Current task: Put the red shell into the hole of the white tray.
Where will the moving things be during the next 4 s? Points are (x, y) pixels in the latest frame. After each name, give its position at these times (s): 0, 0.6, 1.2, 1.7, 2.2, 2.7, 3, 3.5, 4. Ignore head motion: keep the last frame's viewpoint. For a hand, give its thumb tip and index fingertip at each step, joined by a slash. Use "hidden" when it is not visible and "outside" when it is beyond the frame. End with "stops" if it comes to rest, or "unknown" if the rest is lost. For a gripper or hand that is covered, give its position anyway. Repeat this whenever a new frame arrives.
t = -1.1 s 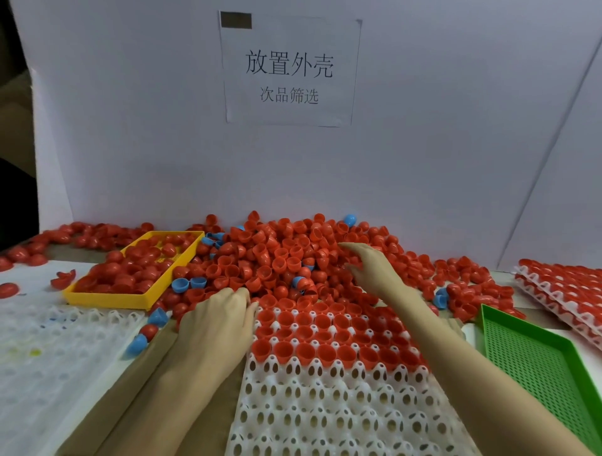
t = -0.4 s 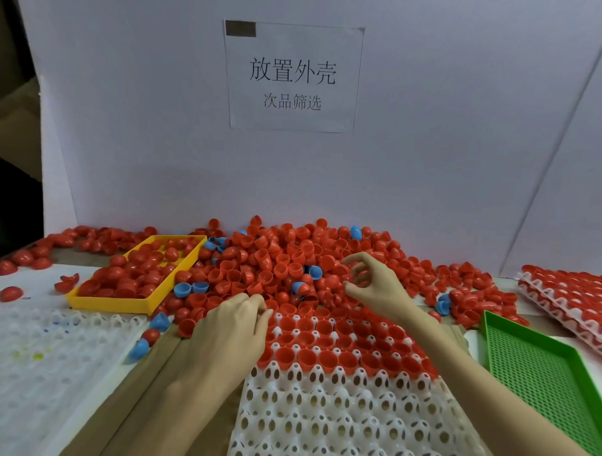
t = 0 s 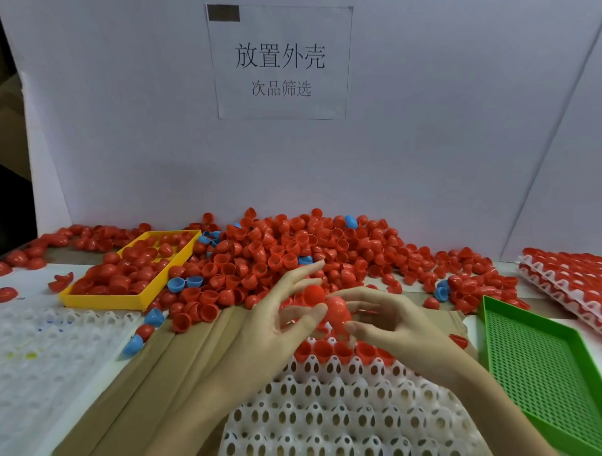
red plastic half shell: (337, 312) (362, 314) (346, 313) (333, 312) (346, 316) (347, 319) (342, 316) hidden hidden
red plastic half shell: (313, 295) (310, 306) (267, 295) (309, 315) (146, 259) (128, 265) (142, 264) (225, 293) (258, 280)
left hand: (326, 308)/(327, 265) (312, 305)/(310, 293) (286, 283)/(287, 278) (331, 318)/(330, 318) (165, 251)/(163, 252) (153, 255)/(141, 250) (164, 259)/(156, 249) (241, 291)/(230, 279) (266, 288)/(260, 263)
right hand: (341, 323)/(328, 296) (370, 296)/(351, 306) (296, 291)/(285, 267) (323, 330)/(327, 314) (347, 340)/(339, 318) (344, 335)/(342, 324) (350, 322)/(343, 314) (213, 246)/(224, 224) (273, 271)/(265, 270)

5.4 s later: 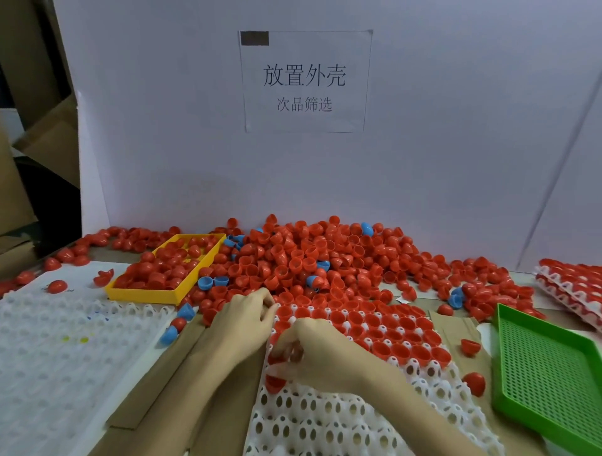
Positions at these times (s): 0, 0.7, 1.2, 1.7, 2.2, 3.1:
red plastic half shell: hidden hidden hidden (376, 306) (362, 328) (296, 381)
left hand: (276, 300)/(274, 303) (268, 290)/(272, 289) (280, 287)/(289, 278) (367, 335)/(347, 322) (338, 312)/(344, 294) (273, 280)/(286, 277)
right hand: (274, 362)/(276, 362) (443, 276)/(425, 281) (432, 283)/(414, 287) (376, 317)/(364, 285) (371, 322)/(356, 321) (306, 366)/(307, 367)

